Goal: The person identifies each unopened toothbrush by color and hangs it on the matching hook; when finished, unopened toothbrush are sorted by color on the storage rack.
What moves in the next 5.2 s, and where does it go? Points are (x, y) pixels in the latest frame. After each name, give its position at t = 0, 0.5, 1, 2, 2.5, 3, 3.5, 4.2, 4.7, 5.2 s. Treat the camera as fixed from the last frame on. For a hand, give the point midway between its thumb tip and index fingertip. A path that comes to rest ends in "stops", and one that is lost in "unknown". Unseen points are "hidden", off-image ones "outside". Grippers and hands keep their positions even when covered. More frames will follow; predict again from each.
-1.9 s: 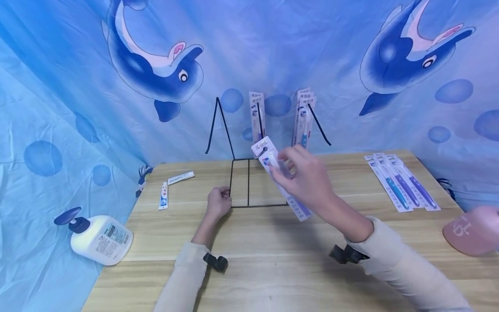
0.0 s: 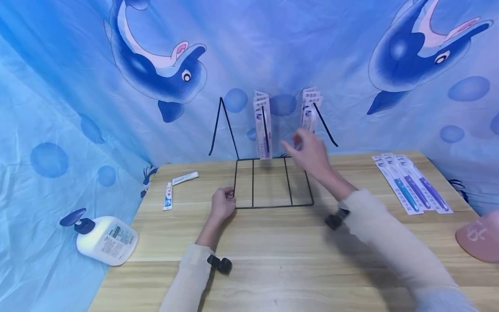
packaged blue toothbrush: (398, 185) (398, 185) (395, 187) (399, 166) (382, 158) (357, 179) (345, 177) (321, 141) (315, 131) (314, 131)
right hand: (285, 142) (378, 150) (385, 165) (394, 143) (376, 135) (349, 157) (340, 162) (318, 131) (314, 120) (321, 137)

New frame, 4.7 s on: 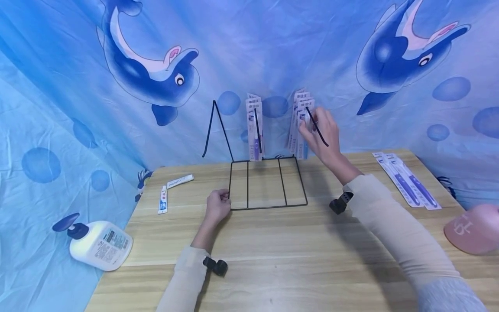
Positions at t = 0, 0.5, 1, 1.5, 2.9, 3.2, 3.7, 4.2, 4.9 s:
packaged purple toothbrush: (399, 180) (399, 180) (393, 178) (390, 177) (377, 146) (349, 158) (292, 173) (275, 184) (263, 155)
right hand: (305, 121) (312, 138) (375, 151) (381, 166) (374, 124) (344, 133) (285, 157) (265, 170) (257, 145)

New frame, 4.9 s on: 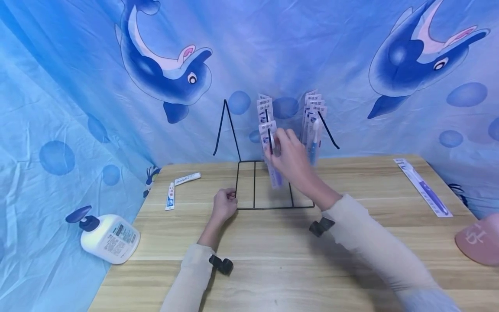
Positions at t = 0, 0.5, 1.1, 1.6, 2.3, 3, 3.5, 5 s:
packaged purple toothbrush: (272, 155) (267, 140) stops
packaged purple toothbrush: (423, 187) (423, 187) (423, 187) (423, 187) (423, 187) (415, 183) (422, 177) (357, 159)
right hand: (267, 145) (263, 127) (263, 127) (293, 111) (406, 144) (407, 170) (415, 169) (330, 141)

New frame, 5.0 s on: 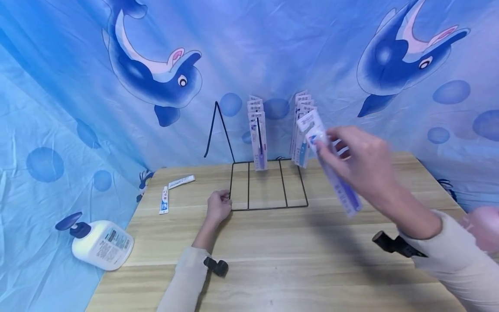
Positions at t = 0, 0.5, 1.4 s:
packaged purple toothbrush: (330, 163) (282, 179) (259, 156)
right hand: (320, 141) (276, 163) (258, 146)

